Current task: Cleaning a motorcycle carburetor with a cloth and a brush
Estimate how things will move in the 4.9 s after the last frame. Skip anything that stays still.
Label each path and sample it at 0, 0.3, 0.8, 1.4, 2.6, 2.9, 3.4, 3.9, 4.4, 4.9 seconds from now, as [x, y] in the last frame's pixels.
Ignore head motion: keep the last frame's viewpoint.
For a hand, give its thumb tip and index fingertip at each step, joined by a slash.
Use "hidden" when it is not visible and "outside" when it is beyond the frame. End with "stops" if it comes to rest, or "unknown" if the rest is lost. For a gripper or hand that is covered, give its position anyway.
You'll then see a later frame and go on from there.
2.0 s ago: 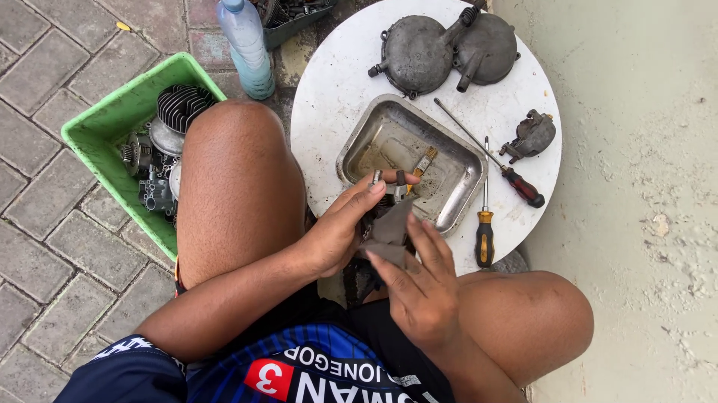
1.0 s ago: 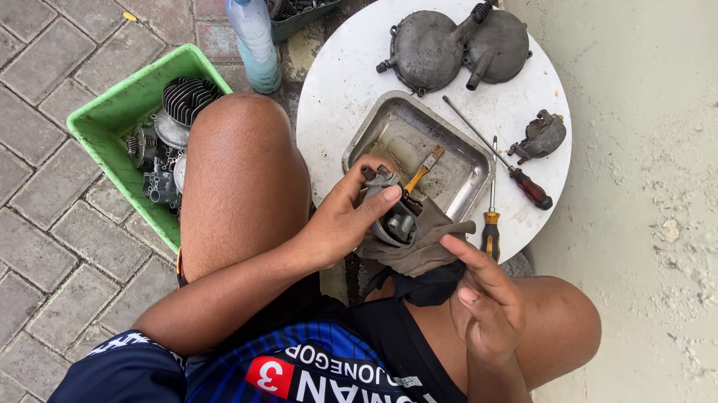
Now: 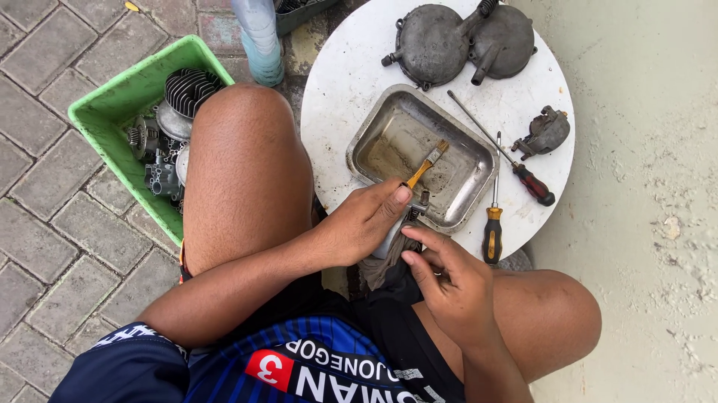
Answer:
grey metal part with spring and brown plate: [397, 227] [399, 227] [409, 231] [392, 203] [410, 231] [409, 236] [427, 225] [393, 229] stops
grey-brown and black cloth: [389, 265] [411, 255] [392, 266] [405, 230] [408, 267] [413, 273] [440, 261] [462, 238] [426, 228] [431, 243]
left hand: [405, 192]/[391, 215] [403, 185]/[402, 216] [420, 212]/[409, 227] [360, 163]/[394, 177] [399, 232]/[426, 211] [414, 245]/[428, 213] [423, 242]/[433, 192] [386, 188]/[416, 205] [394, 190]/[421, 213] [399, 186]/[431, 215]
right hand: [410, 254]/[408, 232] [423, 243]/[423, 225] [394, 277]/[391, 252] [380, 273]/[420, 230] [387, 276]/[406, 279] [402, 276]/[407, 264] [432, 269]/[443, 267] [463, 248]/[465, 209] [419, 244]/[420, 231] [437, 249]/[432, 231]

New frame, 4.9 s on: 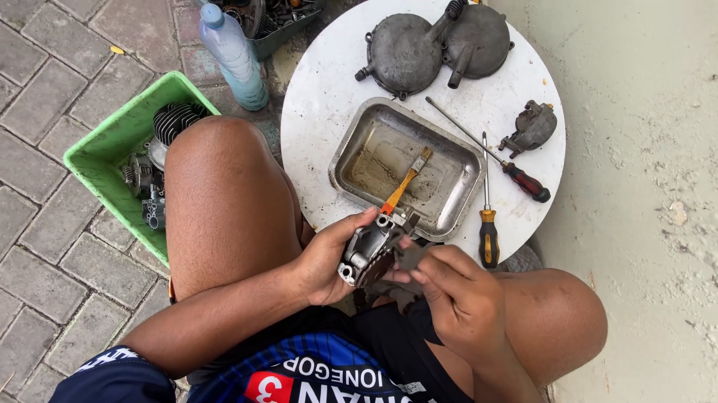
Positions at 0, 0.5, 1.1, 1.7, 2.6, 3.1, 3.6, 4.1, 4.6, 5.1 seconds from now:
grey metal part with spring and brown plate: [371, 249] [330, 223] [310, 200] [348, 207] [420, 242] [421, 257] [509, 246] [547, 251] [502, 274] [515, 264]
grey-brown and black cloth: [408, 260] [402, 269] [370, 262] [391, 262] [378, 280] [399, 303] [431, 269] [441, 259] [398, 267] [390, 270]
left hand: [373, 203]/[411, 227] [323, 173]/[373, 215] [298, 160]/[346, 186] [328, 177]/[357, 177] [389, 259]/[409, 212] [390, 275]/[418, 218] [419, 294]/[436, 236] [398, 263]/[400, 257] [398, 259]/[406, 248] [401, 285]/[375, 281]
right hand: [416, 265]/[408, 247] [424, 266]/[421, 244] [394, 269]/[382, 244] [418, 255]/[413, 253] [397, 276]/[407, 224] [406, 295]/[415, 236] [503, 280]/[494, 223] [570, 294]/[524, 232] [532, 301]/[484, 248] [578, 274]/[519, 208]

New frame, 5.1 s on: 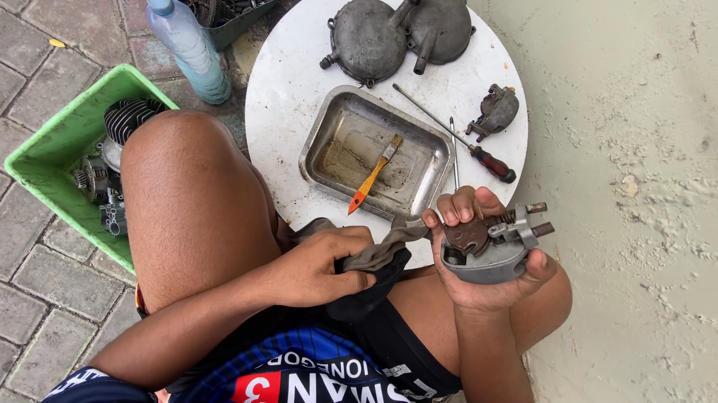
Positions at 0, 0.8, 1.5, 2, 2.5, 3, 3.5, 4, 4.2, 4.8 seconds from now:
grey metal part with spring and brown plate: [486, 246] [460, 257] [407, 300] [399, 299] [399, 273] [458, 261] [447, 274] [428, 265] [421, 262] [402, 253]
grey-brown and black cloth: [368, 262] [369, 246] [367, 261] [348, 254] [365, 232] [345, 255] [339, 278] [378, 266] [382, 265] [376, 262]
left hand: [379, 275]/[354, 274] [405, 292]/[392, 266] [370, 269]/[392, 246] [389, 284]/[405, 215] [376, 267]/[396, 225] [332, 232]/[336, 206] [360, 252]/[341, 240] [388, 286]/[396, 253] [386, 272]/[406, 255] [386, 262]/[370, 254]
right hand: [543, 252]/[487, 192] [538, 260]/[442, 245] [444, 351]/[390, 269] [443, 357]/[384, 264] [407, 233]/[377, 216] [500, 251]/[421, 190] [474, 310]/[445, 213] [427, 304]/[434, 233] [415, 283]/[425, 232] [376, 284]/[399, 232]

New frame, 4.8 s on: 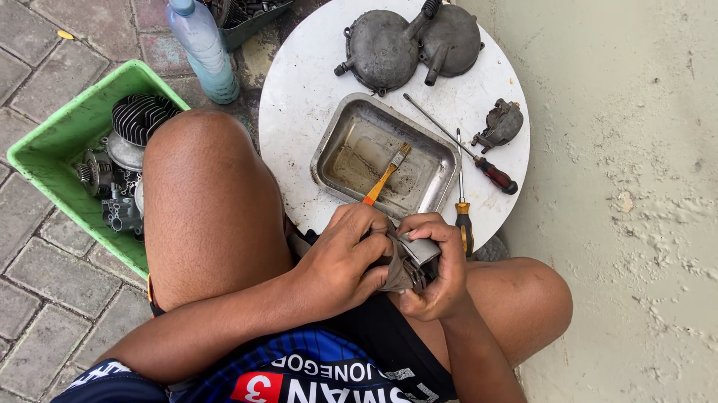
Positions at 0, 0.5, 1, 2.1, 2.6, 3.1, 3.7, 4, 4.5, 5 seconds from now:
grey metal part with spring and brown plate: [417, 257] [433, 254] [441, 266] [424, 269] [429, 275] [430, 260] [462, 267] [479, 277] [450, 263] [427, 256]
grey-brown and black cloth: [392, 265] [362, 244] [378, 246] [390, 251] [399, 254] [387, 242] [338, 242] [348, 245] [410, 261] [337, 232]
left hand: [401, 266]/[386, 258] [357, 223]/[372, 247] [382, 240]/[390, 235] [401, 262]/[413, 234] [404, 275]/[429, 226] [397, 263]/[406, 198] [320, 231]/[329, 193] [358, 243]/[368, 243] [412, 278]/[423, 258] [417, 248]/[412, 241]
right hand: [392, 286]/[414, 237] [452, 269]/[431, 210] [483, 249]/[424, 231] [463, 256]/[408, 218] [470, 257]/[415, 217] [482, 255]/[409, 209] [510, 257]/[431, 215] [529, 268]/[458, 251] [502, 222]/[425, 219] [470, 214]/[411, 219]

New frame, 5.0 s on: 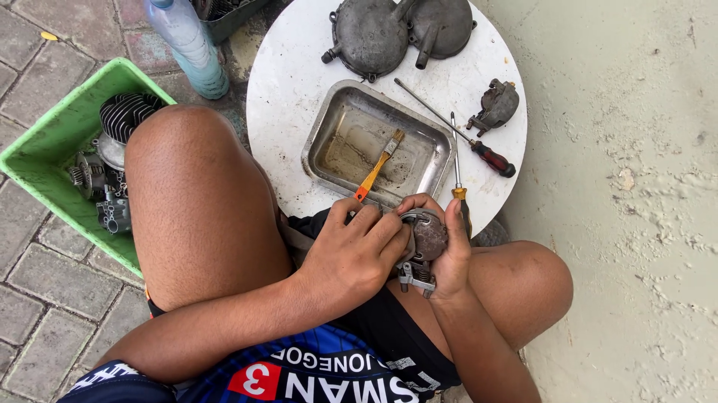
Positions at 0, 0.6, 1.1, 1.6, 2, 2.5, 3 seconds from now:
grey metal part with spring and brown plate: [421, 246] [415, 254] [445, 246] [461, 273] [441, 263] [422, 262] [465, 257]
grey-brown and black cloth: [325, 226] [374, 249] [371, 247] [382, 253] [410, 248] [390, 222] [382, 238]
left hand: [408, 239]/[403, 232] [390, 244]/[377, 252] [361, 220]/[398, 214] [377, 258]/[381, 261] [411, 286]/[420, 259] [405, 248]/[392, 254] [381, 233]/[379, 234]
right hand: [462, 201]/[403, 209] [448, 198]/[395, 215] [491, 195]/[425, 206] [501, 252]/[448, 228] [476, 241]/[433, 213] [443, 239]/[421, 217] [486, 226]/[446, 207]

